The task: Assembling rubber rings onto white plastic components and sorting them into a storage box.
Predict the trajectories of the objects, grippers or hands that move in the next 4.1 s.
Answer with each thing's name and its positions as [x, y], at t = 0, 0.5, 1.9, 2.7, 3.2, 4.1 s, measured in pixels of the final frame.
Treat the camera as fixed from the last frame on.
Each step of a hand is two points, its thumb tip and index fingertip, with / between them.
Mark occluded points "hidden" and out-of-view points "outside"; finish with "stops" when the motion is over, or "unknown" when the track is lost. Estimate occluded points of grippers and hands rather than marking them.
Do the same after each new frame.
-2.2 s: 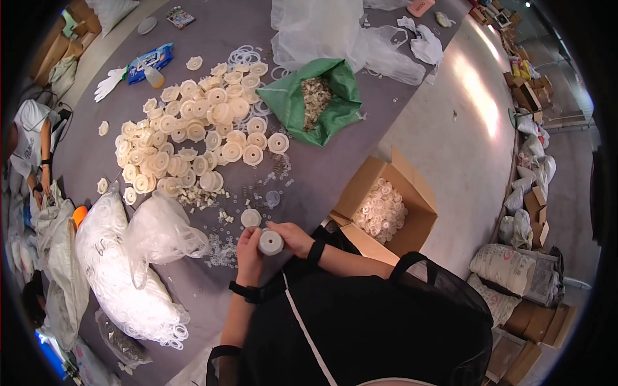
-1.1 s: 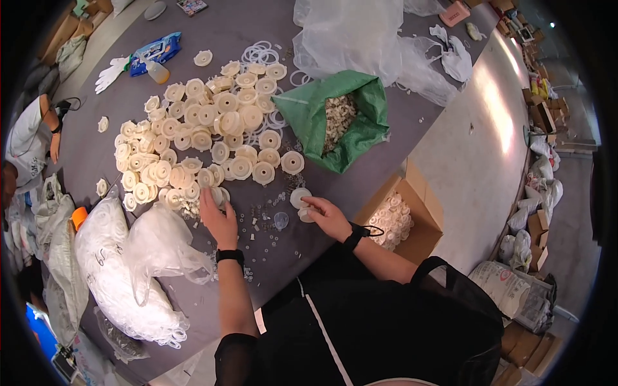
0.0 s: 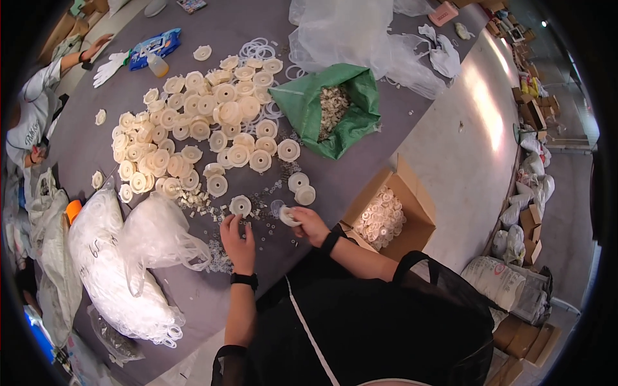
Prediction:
white plastic disc: [240, 206] [249, 213] [254, 262] [244, 250] [235, 257] [219, 255]
white rubber ring: hidden hidden [185, 315] [212, 281] [223, 274] [211, 282]
left hand: [245, 223]/[241, 219] [241, 219]/[241, 218] [192, 313]/[193, 314] [210, 284]/[210, 281] [221, 271]/[222, 268] [200, 285]/[202, 288]
right hand: [292, 210]/[287, 217] [390, 226]/[379, 224] [253, 257]/[252, 259] [247, 250]/[244, 249] [248, 246]/[240, 249] [215, 252]/[220, 251]

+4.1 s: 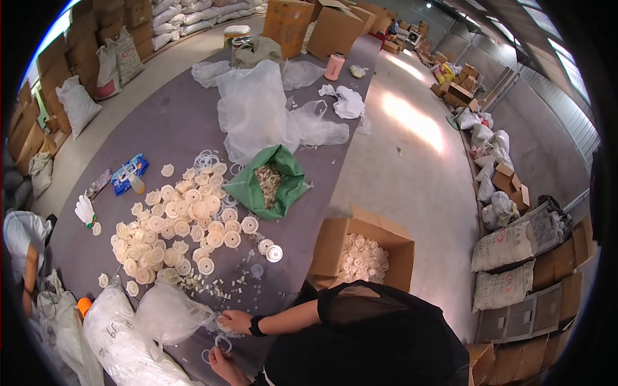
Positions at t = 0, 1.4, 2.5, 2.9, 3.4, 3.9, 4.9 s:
white plastic disc: [266, 247] [266, 247] [266, 247] [266, 247] [266, 247] [276, 262] [264, 256]
white plastic disc: [274, 254] [274, 254] [286, 247] stops
white plastic disc: [224, 323] [253, 327] [261, 262] [274, 265] [255, 265] stops
white plastic disc: [250, 225] [250, 225] [250, 225] [250, 225] [249, 226] [254, 268] [260, 310]
left hand: [214, 349]/[217, 351] [235, 322]/[233, 321] [265, 266]/[257, 247] [281, 267]/[267, 252] [253, 238]/[250, 233] [248, 274]/[249, 274] [241, 337]/[236, 336]
right hand: [219, 320]/[224, 321] [248, 311]/[247, 321] [292, 256]/[290, 239] [289, 259]/[287, 241] [293, 252]/[289, 240] [284, 268]/[280, 254] [259, 312]/[260, 312]

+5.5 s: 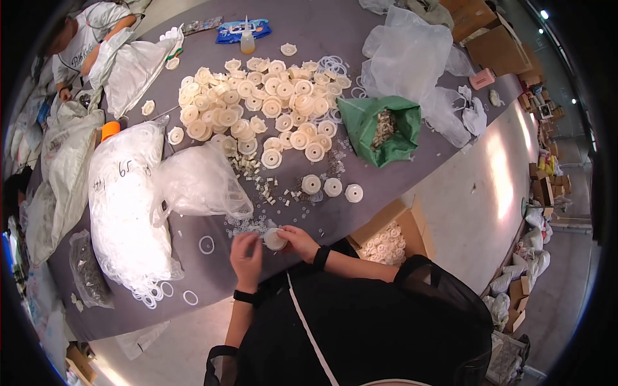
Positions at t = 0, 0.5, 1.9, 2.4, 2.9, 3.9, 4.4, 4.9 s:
white plastic disc: [275, 238] [271, 228] [292, 214] [371, 226] [411, 265] hidden hidden hidden
white plastic disc: hidden hidden hidden hidden hidden [275, 170] [298, 206] [271, 224]
left hand: [254, 240]/[251, 236] [264, 241]/[258, 233] [278, 210]/[287, 214] [280, 174]/[281, 175] [220, 140]/[204, 136] [283, 174]/[276, 155] [295, 225]/[290, 209] [203, 249]/[200, 247]
right hand: [280, 229]/[274, 233] [277, 227]/[270, 224] [305, 217]/[297, 214] [379, 231]/[375, 230] [416, 267]/[413, 267] [359, 217]/[353, 214] [300, 205]/[293, 201] [277, 215]/[270, 213]

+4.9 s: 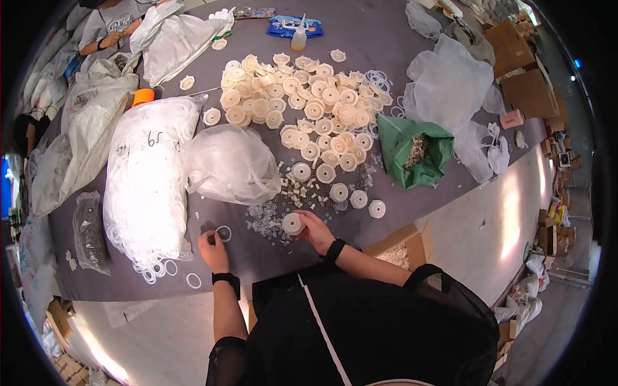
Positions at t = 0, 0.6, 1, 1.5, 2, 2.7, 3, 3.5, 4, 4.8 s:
white plastic disc: [293, 224] [289, 225] [291, 221] [287, 223] [287, 226] [292, 227] [302, 232] [309, 237] [386, 194] [383, 192]
white rubber ring: [223, 234] [284, 228] hidden hidden hidden hidden hidden hidden hidden hidden
white rubber ring: [193, 281] [193, 281] [193, 281] [193, 281] [193, 281] [193, 281] [193, 281] [193, 281] [193, 281] [311, 212]
left hand: [217, 235]/[215, 232] [283, 237]/[283, 233] [281, 230]/[276, 223] [278, 231]/[275, 220] [278, 231]/[276, 221] [285, 238]/[283, 226] [298, 243]/[296, 229] [298, 234]/[301, 236] [203, 266]/[190, 263] [312, 216]/[310, 213]
right hand: [301, 216]/[294, 212] [296, 220]/[290, 216] [299, 225]/[295, 213] [298, 232]/[291, 218] [300, 231]/[295, 220] [308, 224]/[299, 222] [309, 216]/[296, 223] [316, 221]/[308, 226] [398, 190]/[398, 188] [316, 209]/[310, 211]

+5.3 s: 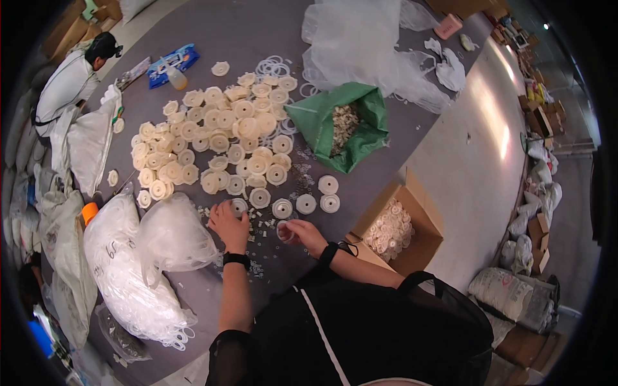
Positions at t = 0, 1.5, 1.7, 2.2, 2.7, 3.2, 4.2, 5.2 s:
white plastic disc: [238, 207] [276, 244] [273, 264] [269, 251] [268, 252] [269, 252] [274, 250] [290, 231]
white rubber ring: [285, 232] [255, 246] [243, 243] [264, 254] hidden hidden hidden hidden
left hand: [243, 214]/[230, 201] [241, 249]/[245, 245] [233, 245]/[235, 242] [255, 252]/[256, 249] [259, 253]/[256, 252] [252, 249]/[253, 249] [258, 253]/[257, 251] [271, 229]/[275, 220]
right hand: [289, 224]/[281, 228] [285, 232]/[274, 232] [279, 251]/[264, 254] [279, 238]/[268, 240] [274, 246]/[266, 242] [276, 249]/[267, 244] [278, 249]/[272, 243] [301, 225]/[291, 221]

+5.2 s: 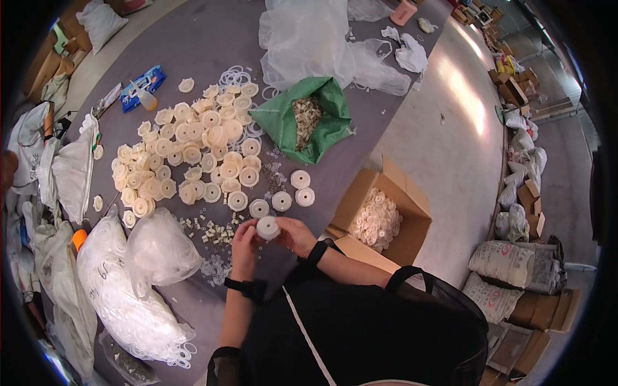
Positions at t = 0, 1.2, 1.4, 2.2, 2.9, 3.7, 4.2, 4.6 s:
white plastic disc: hidden hidden hidden hidden [234, 216] [246, 262] [241, 269] [246, 265]
bunch of white rubber rings: hidden hidden hidden hidden hidden [181, 352] [191, 347] [201, 313]
bunch of cream plastic discs: [138, 196] [155, 200] [178, 192] [215, 201] [202, 209] stops
left hand: [250, 229]/[252, 220] [144, 197]/[132, 203] [170, 198]/[155, 197] [201, 208]/[190, 193] [234, 231]/[227, 219] [183, 350]/[176, 359] [195, 343]/[195, 349] [206, 306]/[205, 310]
right hand: [278, 220]/[268, 219] [298, 187]/[292, 186] [284, 176]/[278, 177] [236, 174]/[230, 160] [250, 215]/[241, 218] [247, 252]/[244, 259] [242, 260]/[239, 267] [247, 255]/[242, 262]

